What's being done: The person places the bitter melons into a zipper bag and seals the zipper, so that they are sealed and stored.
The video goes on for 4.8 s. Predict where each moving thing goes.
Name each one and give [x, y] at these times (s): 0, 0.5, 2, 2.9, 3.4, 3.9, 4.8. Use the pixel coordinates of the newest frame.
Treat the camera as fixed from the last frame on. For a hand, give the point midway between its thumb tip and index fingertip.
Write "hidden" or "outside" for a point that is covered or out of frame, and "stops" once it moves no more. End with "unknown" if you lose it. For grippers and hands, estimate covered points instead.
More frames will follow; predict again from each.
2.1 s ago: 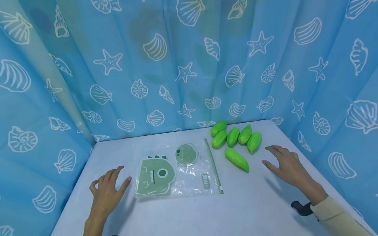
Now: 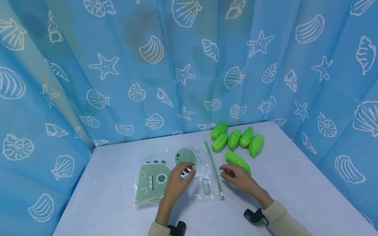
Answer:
left hand: [197, 165] [196, 165] [218, 165] [209, 166] [206, 161] stops
right hand: [222, 170] [218, 168] [217, 170] [215, 170] [214, 171] [214, 171] [225, 158]

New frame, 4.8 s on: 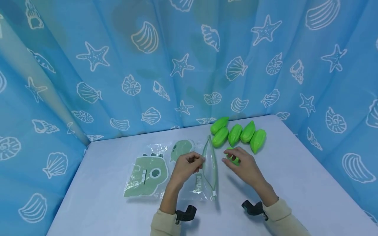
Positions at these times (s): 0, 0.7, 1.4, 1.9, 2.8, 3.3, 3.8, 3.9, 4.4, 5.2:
green bitter melon: [235, 159] [238, 158] [233, 156] [218, 161] [195, 167] [188, 171] stops
green bitter melon: [258, 140] [258, 140] [258, 140] [258, 140] [258, 140] [258, 140] [258, 140] [257, 141] [257, 139] [265, 137]
left hand: [206, 159] [203, 155] [200, 154] [199, 153] [198, 152] stops
right hand: [225, 156] [242, 158] [240, 157] [225, 159] [203, 162] [216, 156] [254, 135] [257, 136] [258, 142] [268, 140]

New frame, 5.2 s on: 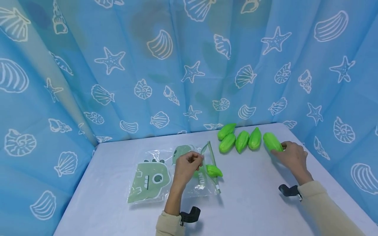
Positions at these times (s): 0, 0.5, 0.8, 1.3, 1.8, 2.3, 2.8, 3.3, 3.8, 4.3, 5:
green bitter melon: [273, 144] [263, 145] [247, 158] [234, 173] [223, 172] [218, 172] [211, 170] [204, 169] [200, 170] [196, 171] [196, 171]
right hand: [275, 147] [268, 148] [253, 158] [240, 172] [231, 172] [223, 171] [216, 169] [208, 168] [203, 166] [218, 155] [252, 136]

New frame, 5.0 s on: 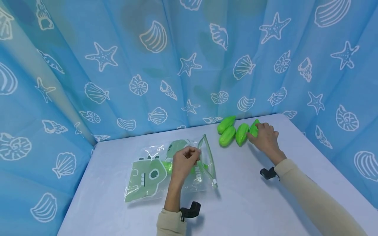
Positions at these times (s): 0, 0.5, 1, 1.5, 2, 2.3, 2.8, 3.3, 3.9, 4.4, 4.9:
green bitter melon: [254, 129] [255, 129] [255, 129] [260, 129] [258, 129] [257, 131] [250, 132] [245, 135] [238, 140] [233, 146] [229, 151]
right hand: [253, 129] [257, 132] [259, 132] [263, 132] [262, 133] [261, 134] [255, 135] [250, 138] [244, 142] [240, 147] [235, 151]

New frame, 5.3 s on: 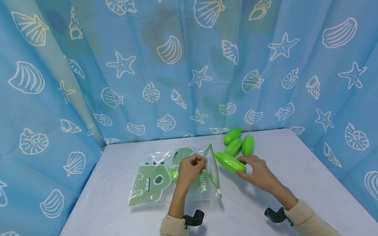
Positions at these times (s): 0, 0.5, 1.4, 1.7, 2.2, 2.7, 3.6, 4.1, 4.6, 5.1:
green bitter melon: [230, 163] [224, 166] [215, 168] [214, 168] [213, 170] [210, 169] stops
right hand: [236, 164] [231, 166] [219, 168] [217, 167] [212, 167] [209, 165] [245, 145] [249, 146] [256, 146] [258, 146]

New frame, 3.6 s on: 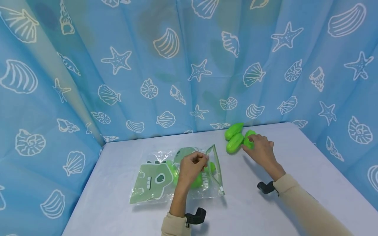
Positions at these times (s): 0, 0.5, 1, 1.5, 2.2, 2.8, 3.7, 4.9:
green bitter melon: [250, 139] [250, 139] [254, 139] [257, 140] [254, 142] [244, 150] [234, 161] [216, 170]
right hand: [246, 141] [251, 142] [257, 142] [260, 142] [258, 144] [249, 153] [239, 162] [217, 167]

